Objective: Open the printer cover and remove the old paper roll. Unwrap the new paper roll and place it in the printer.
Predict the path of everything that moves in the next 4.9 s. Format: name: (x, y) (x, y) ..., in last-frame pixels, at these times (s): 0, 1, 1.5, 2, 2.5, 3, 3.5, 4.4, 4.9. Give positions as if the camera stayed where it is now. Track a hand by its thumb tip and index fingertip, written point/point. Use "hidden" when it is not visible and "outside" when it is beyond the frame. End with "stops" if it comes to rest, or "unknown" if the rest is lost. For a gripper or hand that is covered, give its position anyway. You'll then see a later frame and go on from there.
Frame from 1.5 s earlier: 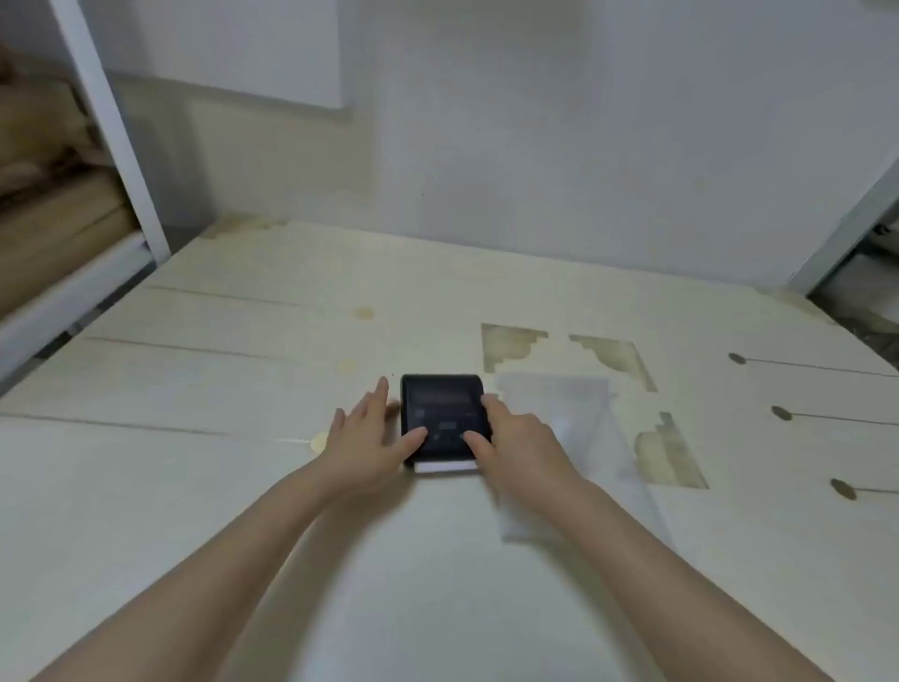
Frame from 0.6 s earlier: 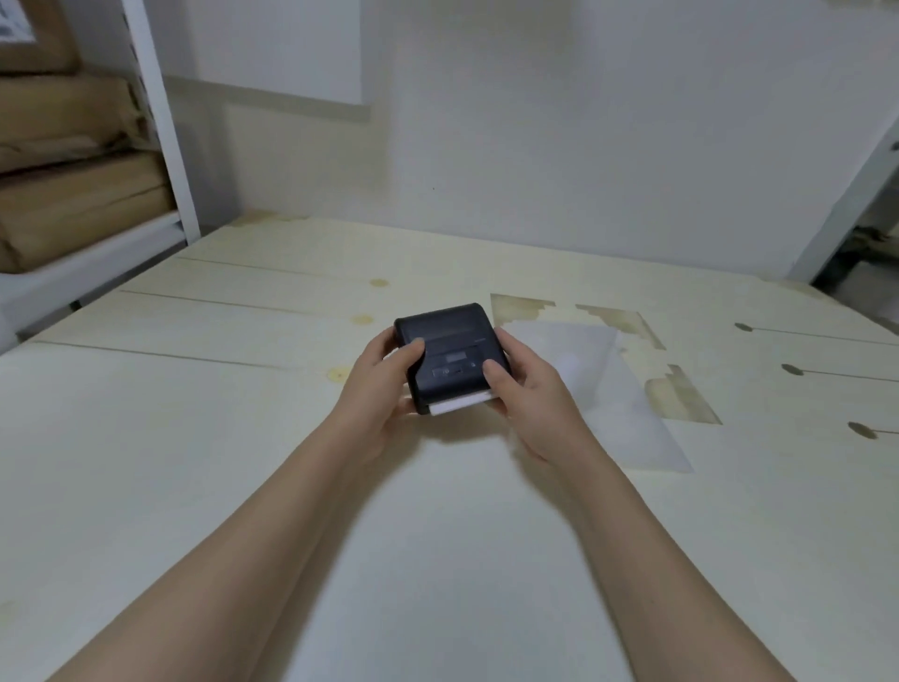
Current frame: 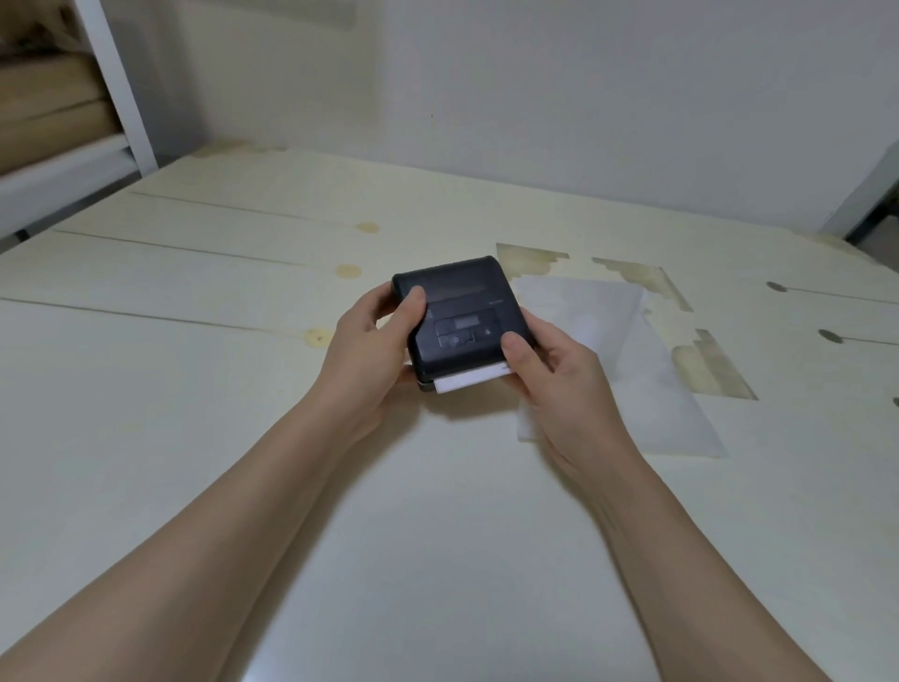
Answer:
black portable printer: (461, 318) (462, 319) (453, 322) (445, 319) (449, 319) (452, 328) (438, 303) (441, 319) (441, 319)
old white paper scrap: (472, 377) (508, 349) (483, 338) (473, 341) (450, 368) (489, 339) (727, 378) (808, 436) (808, 436)
translucent white wrapper: (618, 363) (618, 363) (618, 363) (618, 363) (618, 363) (618, 363) (618, 363) (611, 347) (620, 332)
left hand: (416, 288)/(424, 283) (462, 321)/(422, 273) (458, 299)/(409, 268) (360, 213)/(392, 274) (403, 248)/(391, 268) (437, 241)/(400, 252) (525, 297)/(450, 238) (588, 380)/(607, 381) (751, 397)/(728, 389)
right hand: (507, 334)/(495, 300) (516, 335)/(517, 304) (510, 350)/(520, 316) (514, 355)/(525, 319) (463, 391)/(465, 349) (526, 352)/(514, 347) (706, 372)/(710, 368) (759, 447)/(732, 391) (719, 402)/(711, 408)

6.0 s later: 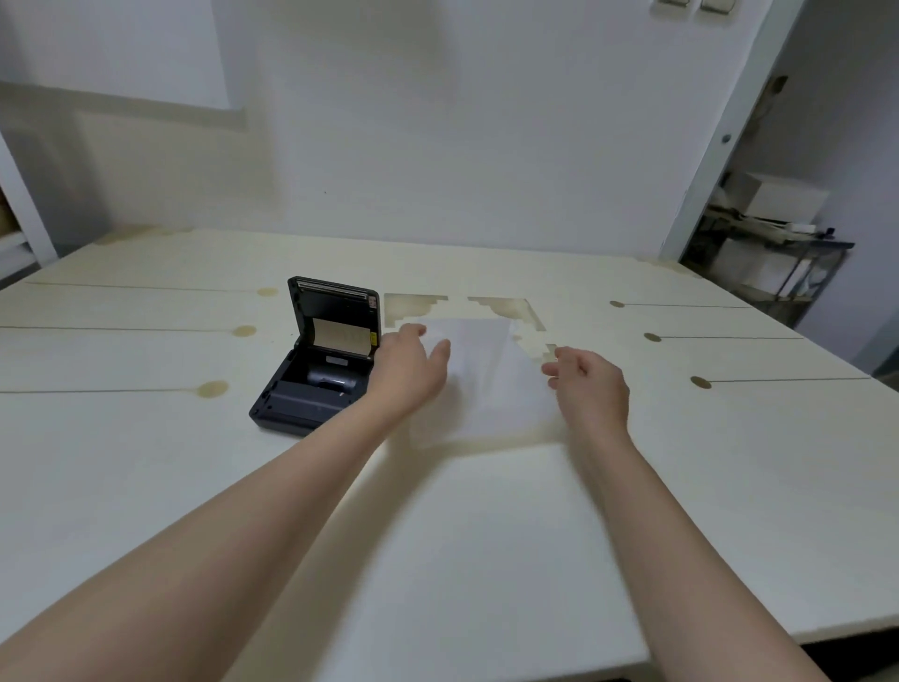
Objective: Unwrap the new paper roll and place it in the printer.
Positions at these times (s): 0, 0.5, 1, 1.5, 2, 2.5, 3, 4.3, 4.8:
translucent white wrapper: (480, 380) (489, 382) (501, 364) (495, 379) (481, 363) (457, 356) (433, 328) (420, 330) (420, 330)
new white paper roll: hidden hidden hidden hidden (474, 397) (482, 391) (509, 366) (426, 364) (433, 382)
left hand: (443, 339)/(419, 327) (471, 322)/(474, 334) (503, 373)/(499, 282) (476, 351)/(477, 324) (483, 428)/(467, 368) (466, 432)/(449, 395) (437, 386)/(431, 315) (414, 340)/(414, 343) (434, 357)/(422, 356)
right hand: (575, 351)/(553, 355) (487, 331)/(502, 357) (518, 308)/(513, 316) (515, 352)/(529, 336) (496, 356)/(509, 345) (470, 396)/(498, 412) (529, 365)/(533, 355) (491, 311)/(481, 307) (460, 362)/(461, 374)

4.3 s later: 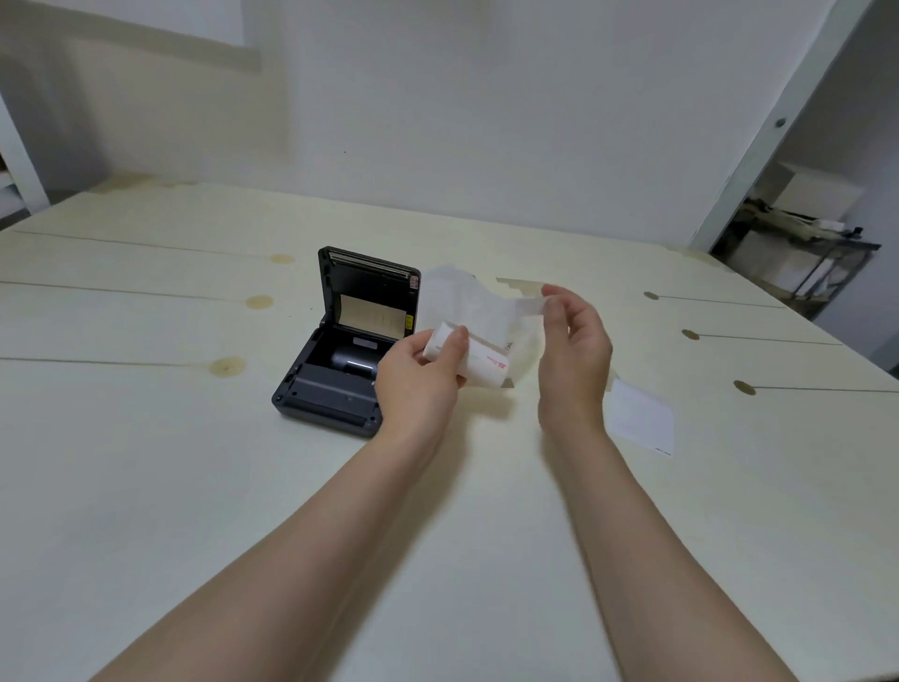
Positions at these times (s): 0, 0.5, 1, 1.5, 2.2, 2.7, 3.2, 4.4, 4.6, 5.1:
new white paper roll: (469, 356) (473, 375) (482, 385) (397, 339) (331, 349) (341, 347) (345, 349) (339, 354) (337, 355) (350, 361)
left hand: (459, 329)/(455, 331) (479, 350)/(462, 346) (483, 362)/(470, 350) (391, 346)/(381, 315) (335, 358)/(332, 331) (332, 344)/(327, 335) (365, 399)/(342, 326) (357, 422)/(346, 326) (359, 420)/(342, 327) (353, 422)/(343, 354)
right hand: (547, 303)/(539, 297) (496, 352)/(497, 366) (529, 322)/(518, 331) (398, 350)/(401, 322) (372, 361)/(359, 337) (374, 348)/(360, 339) (362, 342)/(357, 335) (374, 337)/(356, 328) (369, 343)/(362, 358) (396, 380)/(382, 394)

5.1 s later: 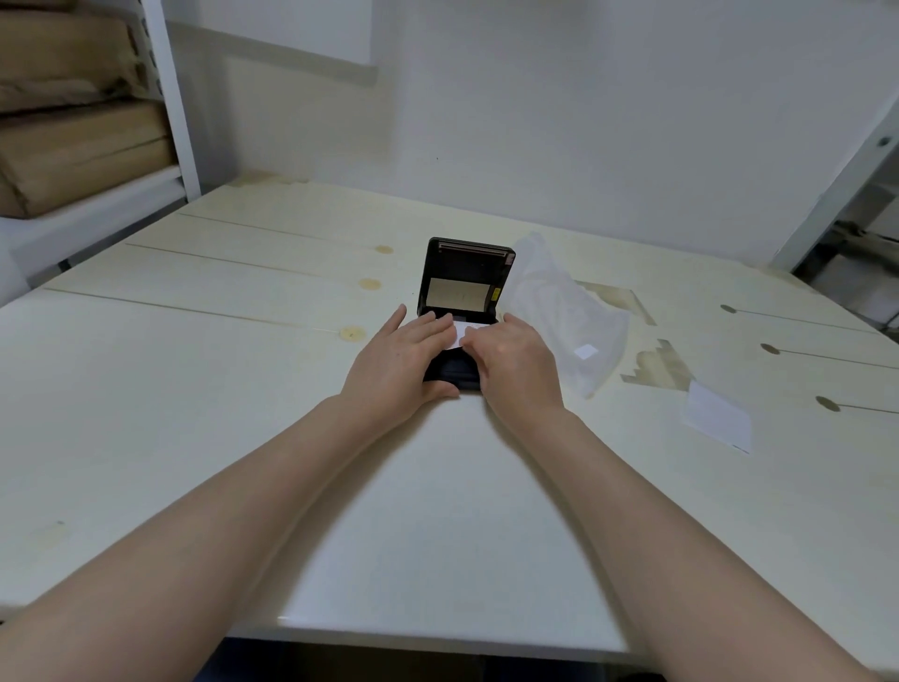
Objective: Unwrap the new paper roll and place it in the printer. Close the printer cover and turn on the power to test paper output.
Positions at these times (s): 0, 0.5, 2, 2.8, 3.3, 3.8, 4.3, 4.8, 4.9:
black portable printer: (459, 318) (459, 318) (464, 324) (462, 341) (462, 343) (471, 325) (476, 325) (461, 326) (461, 326)
new white paper roll: (462, 335) (463, 341) (466, 354) (466, 384) (466, 384) (468, 378) hidden hidden hidden
left hand: (457, 389)/(451, 331) (450, 396)/(441, 360) (458, 361)/(435, 313) (465, 386)/(453, 339) (468, 385)/(459, 338) (442, 326)/(445, 334) (463, 318)/(438, 314) (429, 293)/(438, 303) (428, 292)/(437, 302)
right hand: (497, 355)/(486, 365) (497, 374)/(485, 383) (500, 271)/(485, 261) (489, 371)/(480, 355) (501, 349)/(484, 343) (500, 328)/(500, 333) (531, 312)/(500, 317) (502, 340)/(474, 335) (501, 342)/(476, 334)

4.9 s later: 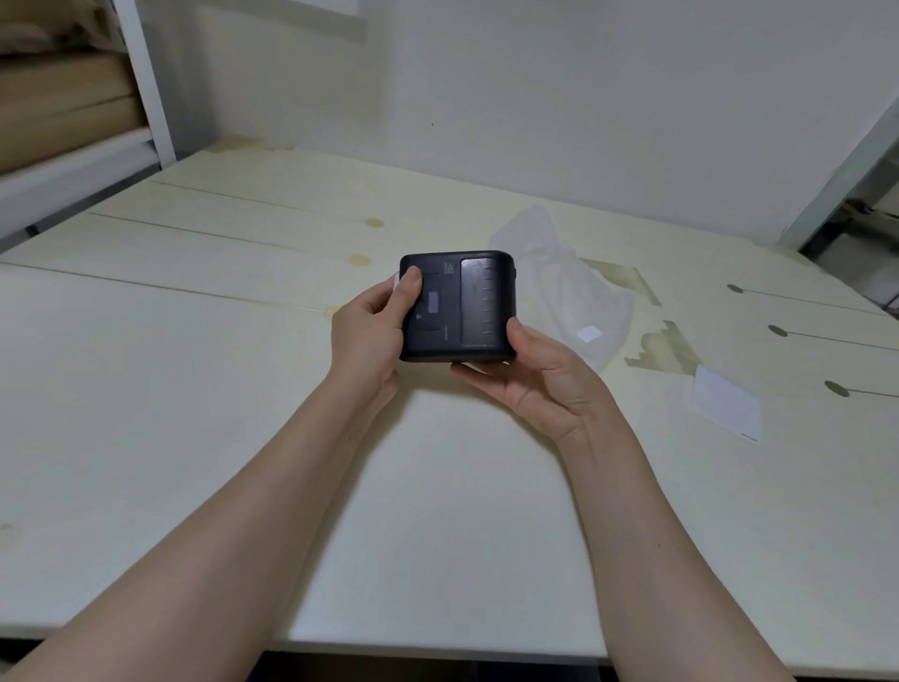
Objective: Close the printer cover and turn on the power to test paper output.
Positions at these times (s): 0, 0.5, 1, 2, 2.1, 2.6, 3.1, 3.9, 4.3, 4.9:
black portable printer: (457, 307) (472, 305) (477, 308) (482, 308) (482, 309) (482, 307) (483, 306) (479, 300) stops
new white paper roll: hidden (435, 331) (468, 363) (477, 364) (478, 364) (478, 364) (478, 363) (475, 356) stops
left hand: (420, 269)/(430, 280) (424, 282)/(431, 273) (466, 328)/(436, 276) (468, 333)/(445, 283) (469, 333)/(446, 284) (470, 333)/(444, 284) (471, 332)/(443, 282) (464, 317)/(446, 276) (447, 295)/(443, 271) (448, 298)/(441, 270)
right hand: (500, 324)/(472, 316) (516, 310)/(500, 302) (529, 293)/(495, 291) (528, 293)/(503, 283) (528, 294)/(502, 283) (527, 295)/(503, 282) (528, 293)/(504, 282) (512, 300)/(496, 276) (485, 333)/(492, 273) (487, 333)/(497, 272)

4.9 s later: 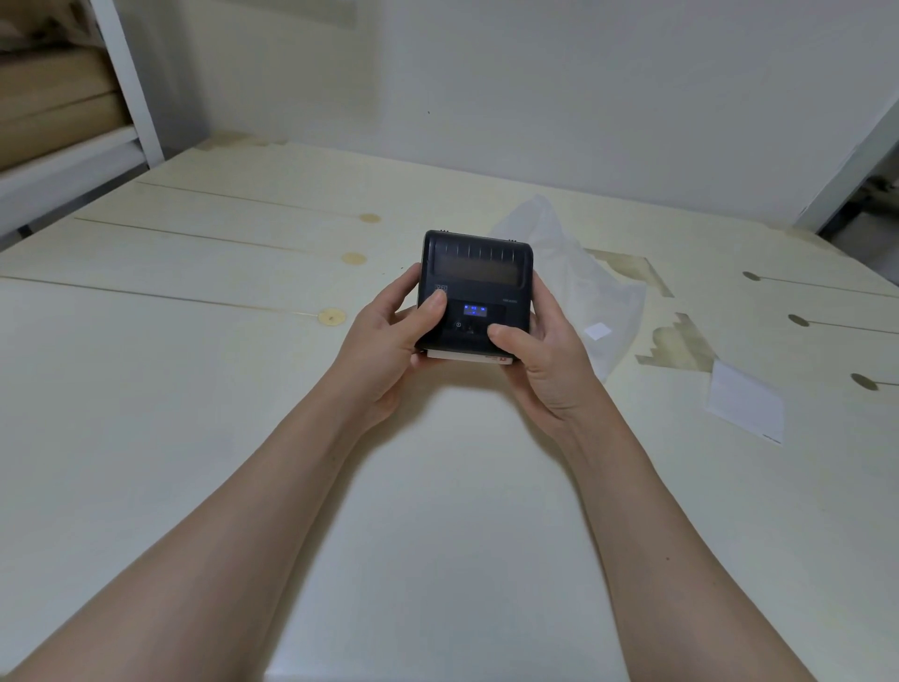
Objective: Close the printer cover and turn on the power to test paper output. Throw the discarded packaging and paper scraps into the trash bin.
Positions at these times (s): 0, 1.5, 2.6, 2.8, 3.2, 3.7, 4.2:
black portable printer: (475, 295) (473, 281) (473, 280) (436, 277) (414, 302) (411, 306) (400, 309)
new white paper roll: (469, 357) (467, 362) (467, 361) (446, 354) (452, 374) (425, 391) (397, 380)
small white sticker: (597, 330) (597, 330) hidden hidden hidden (547, 358) (546, 360)
left hand: (445, 299)/(438, 268) (421, 268)/(458, 270) (429, 271)/(438, 262) (399, 273)/(419, 283) (391, 294)/(398, 294) (369, 300)/(362, 283) (525, 295)/(525, 264)
right hand: (488, 335)/(497, 268) (564, 265)/(504, 256) (566, 268)/(503, 257) (532, 282)/(506, 281) (527, 295)/(505, 303) (570, 351)/(554, 331) (560, 360)/(561, 358)

